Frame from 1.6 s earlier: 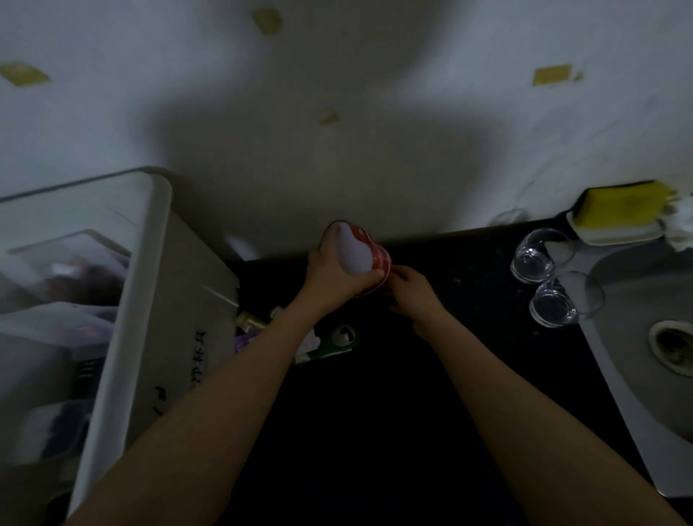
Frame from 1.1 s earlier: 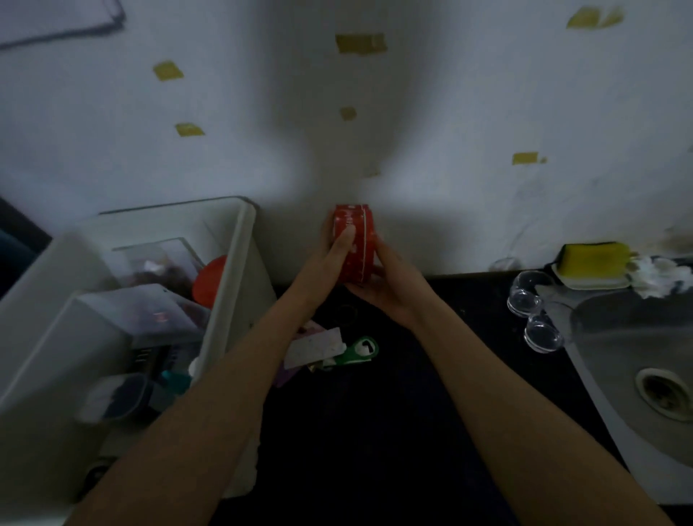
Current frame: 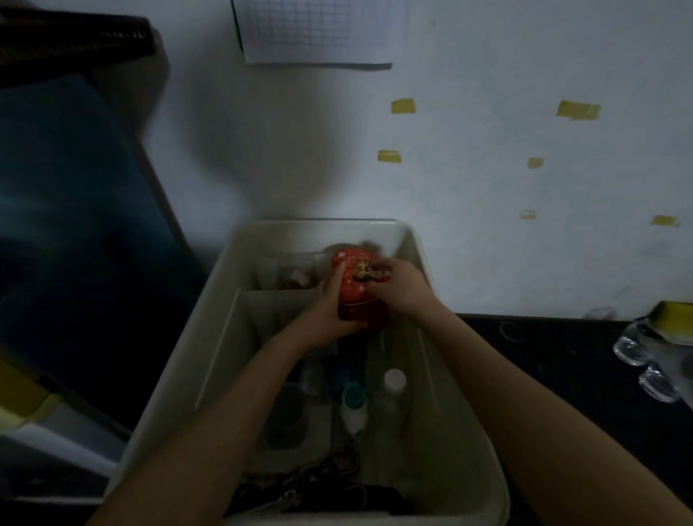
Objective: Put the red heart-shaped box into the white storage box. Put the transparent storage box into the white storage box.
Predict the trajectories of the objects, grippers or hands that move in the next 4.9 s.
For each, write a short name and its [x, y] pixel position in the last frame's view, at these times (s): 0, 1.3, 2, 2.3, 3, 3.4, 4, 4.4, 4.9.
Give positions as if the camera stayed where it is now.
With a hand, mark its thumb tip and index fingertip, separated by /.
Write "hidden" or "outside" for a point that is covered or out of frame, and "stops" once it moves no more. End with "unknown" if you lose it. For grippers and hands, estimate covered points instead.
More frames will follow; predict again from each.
red heart-shaped tin: [358, 275] [362, 280] [374, 280] [361, 283] stops
flat translucent purple case: [461, 373] [461, 373] [461, 373] [461, 373] [461, 373] [454, 372] [444, 383] [484, 398] [582, 445]
left hand: [365, 323]/[341, 258] [363, 312]/[349, 276] [372, 272]/[367, 257] [459, 274]/[456, 256] [457, 383]/[445, 358] [438, 349]/[427, 358] [436, 395]/[414, 370] [495, 427]/[455, 380] [560, 429]/[523, 412]
right hand: [365, 281]/[370, 259] [372, 283]/[372, 270] [423, 243]/[417, 233] [503, 282]/[495, 269] [512, 364]/[502, 354] [462, 364]/[460, 367] [448, 376]/[437, 373] [495, 395]/[482, 386] [599, 451]/[593, 441]

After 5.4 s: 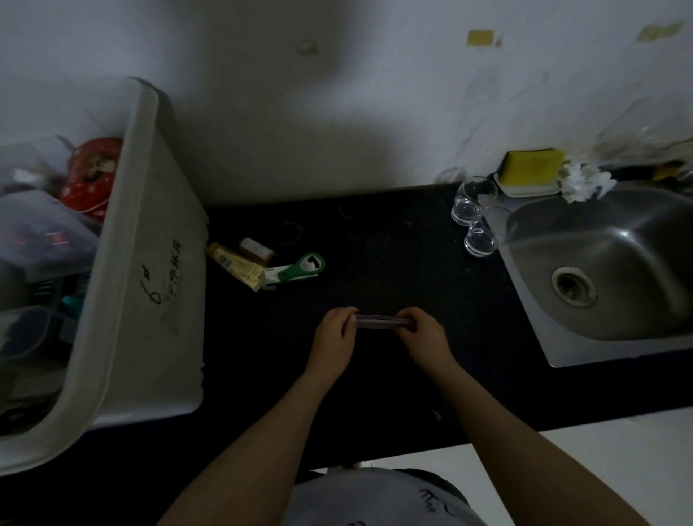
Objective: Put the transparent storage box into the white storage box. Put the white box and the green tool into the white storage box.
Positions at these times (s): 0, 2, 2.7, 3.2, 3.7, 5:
flat translucent purple case: [381, 322] [65, 279] [71, 283] [53, 285] stops
slim white box: [275, 275] [275, 275] [275, 275] [275, 275] [275, 275] [292, 265]
left hand: [353, 314]/[355, 305] [13, 274]/[23, 272] [35, 276]/[43, 267] outside [215, 163]/[221, 146] [287, 272]/[281, 265]
right hand: [400, 326]/[393, 318] [82, 276]/[108, 255] [79, 278]/[95, 268] [6, 166]/[13, 164] [276, 155]/[273, 152] [316, 270]/[311, 249]

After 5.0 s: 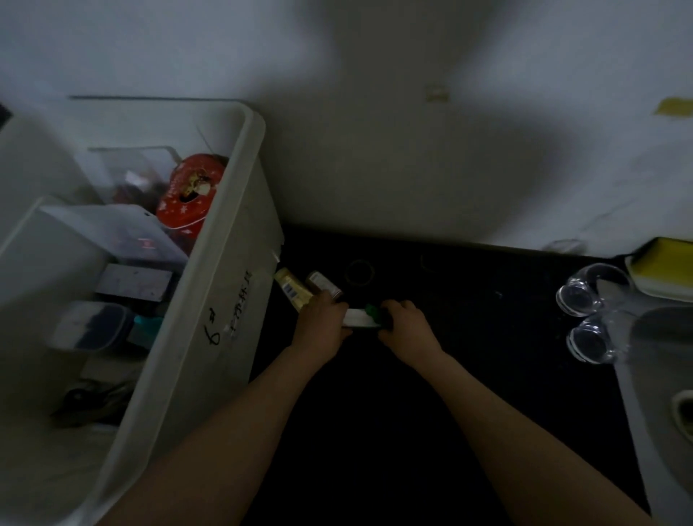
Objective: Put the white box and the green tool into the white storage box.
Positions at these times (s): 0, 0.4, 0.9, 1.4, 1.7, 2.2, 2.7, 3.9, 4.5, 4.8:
slim white box: [357, 318] [364, 312] [89, 212] [58, 301] [90, 308] [79, 315] stops
green bottle opener tool: [376, 313] [389, 290] [150, 194] [90, 263] [116, 281] [144, 272] [158, 270] [141, 283] [134, 281] [134, 281]
left hand: [350, 323]/[346, 311] [366, 302]/[354, 306] [68, 171]/[77, 153] [45, 305]/[59, 282] [76, 298]/[81, 289] [71, 284]/[87, 294] [76, 296]/[85, 279] [108, 276]/[117, 267] [172, 205]/[192, 189] [330, 244]/[340, 230]
right hand: [381, 328]/[381, 301] [397, 298]/[385, 283] [138, 214]/[135, 206] [65, 293]/[79, 286] [88, 295]/[103, 295] [123, 292]/[140, 282] [133, 281]/[150, 270] [114, 263]/[125, 257] [221, 172]/[204, 172] [376, 251]/[374, 257]

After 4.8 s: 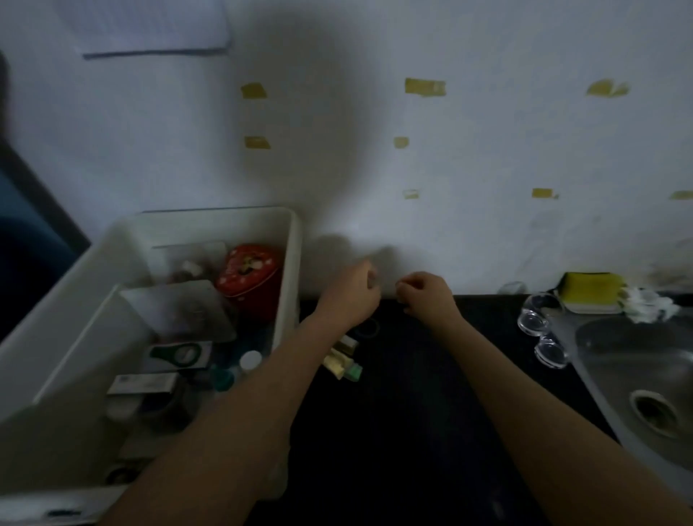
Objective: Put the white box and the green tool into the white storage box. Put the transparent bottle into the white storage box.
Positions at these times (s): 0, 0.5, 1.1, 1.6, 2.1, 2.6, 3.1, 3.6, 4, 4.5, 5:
small clear bottle with dark cap: [346, 344] [352, 344] [358, 344] [385, 287] [324, 224] [227, 294] [248, 334] [247, 348] hidden hidden hidden
left hand: [372, 282]/[373, 275] [358, 352]/[352, 336] [354, 335]/[352, 328] [387, 298]/[382, 294] [333, 240]/[317, 231] [208, 317]/[209, 313] [227, 354]/[240, 342] [224, 370]/[243, 352] [221, 373]/[236, 361] [220, 370]/[238, 357] [228, 297]/[236, 297]
right hand: [398, 286]/[396, 292] [401, 350]/[401, 347] [364, 351]/[364, 350] [389, 276]/[388, 280] [323, 212]/[331, 198] [226, 286]/[232, 274] [251, 334]/[256, 322] [243, 341]/[248, 333] [242, 350]/[246, 338] [242, 347]/[246, 336] [233, 255]/[243, 251]

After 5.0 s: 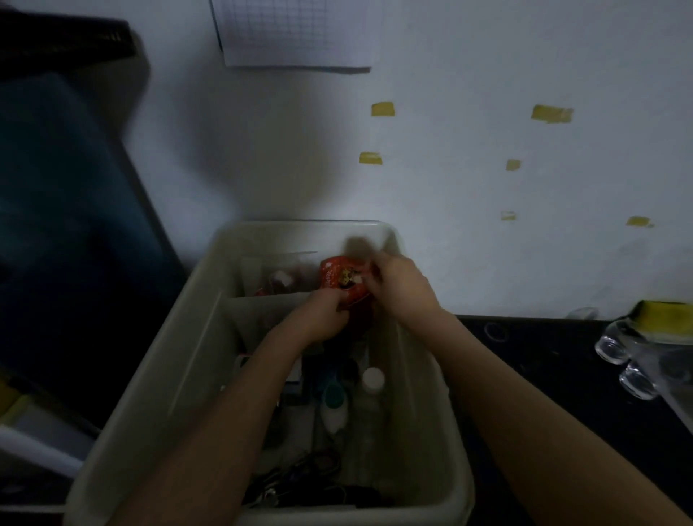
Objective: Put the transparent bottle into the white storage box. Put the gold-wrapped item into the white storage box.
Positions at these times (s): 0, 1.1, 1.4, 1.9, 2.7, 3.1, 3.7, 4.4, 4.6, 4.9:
gold tubes: hidden [424, 376] [413, 376] [453, 352] [469, 237] [328, 285] [294, 327] [283, 353] [284, 357] [283, 359]
left hand: [346, 311]/[350, 311] [426, 367]/[416, 347] [416, 375]/[409, 356] [442, 349]/[439, 351] [453, 241]/[450, 223] [328, 276]/[330, 262] [274, 343]/[269, 328] [257, 351]/[261, 336] [258, 359]/[262, 341] [258, 365]/[269, 347]
right hand: [363, 269]/[368, 265] [448, 387]/[445, 374] [429, 389]/[429, 374] [470, 352]/[463, 344] [476, 231]/[473, 207] [343, 256]/[344, 257] [317, 323]/[316, 327] [304, 347]/[309, 341] [303, 352]/[309, 344] [299, 355]/[306, 352]

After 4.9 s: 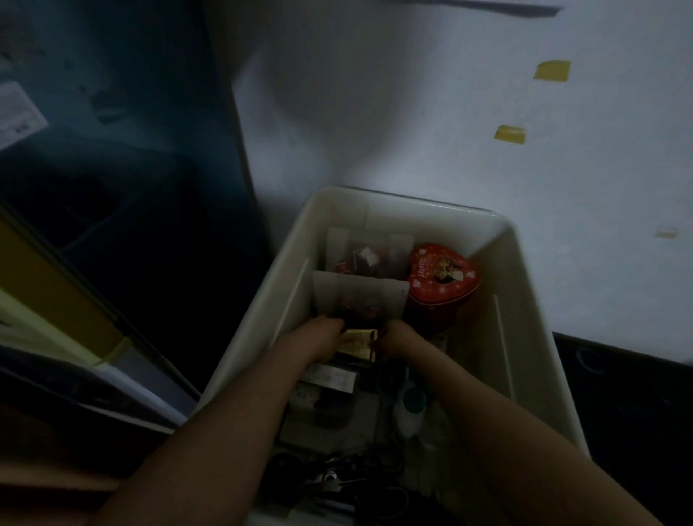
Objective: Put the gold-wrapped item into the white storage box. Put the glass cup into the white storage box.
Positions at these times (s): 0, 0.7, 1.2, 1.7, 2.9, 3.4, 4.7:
gold tubes: [356, 344] [357, 361] [357, 361] [357, 361] [357, 361] [357, 361] hidden
left hand: [331, 344]/[342, 327] [337, 349]/[347, 329] [334, 352]/[342, 334] [338, 350]/[344, 335] [463, 291]/[471, 280] outside outside
right hand: [373, 343]/[378, 339] [381, 335]/[382, 329] [392, 344]/[390, 337] [393, 342]/[389, 335] [514, 266]/[512, 272] outside outside

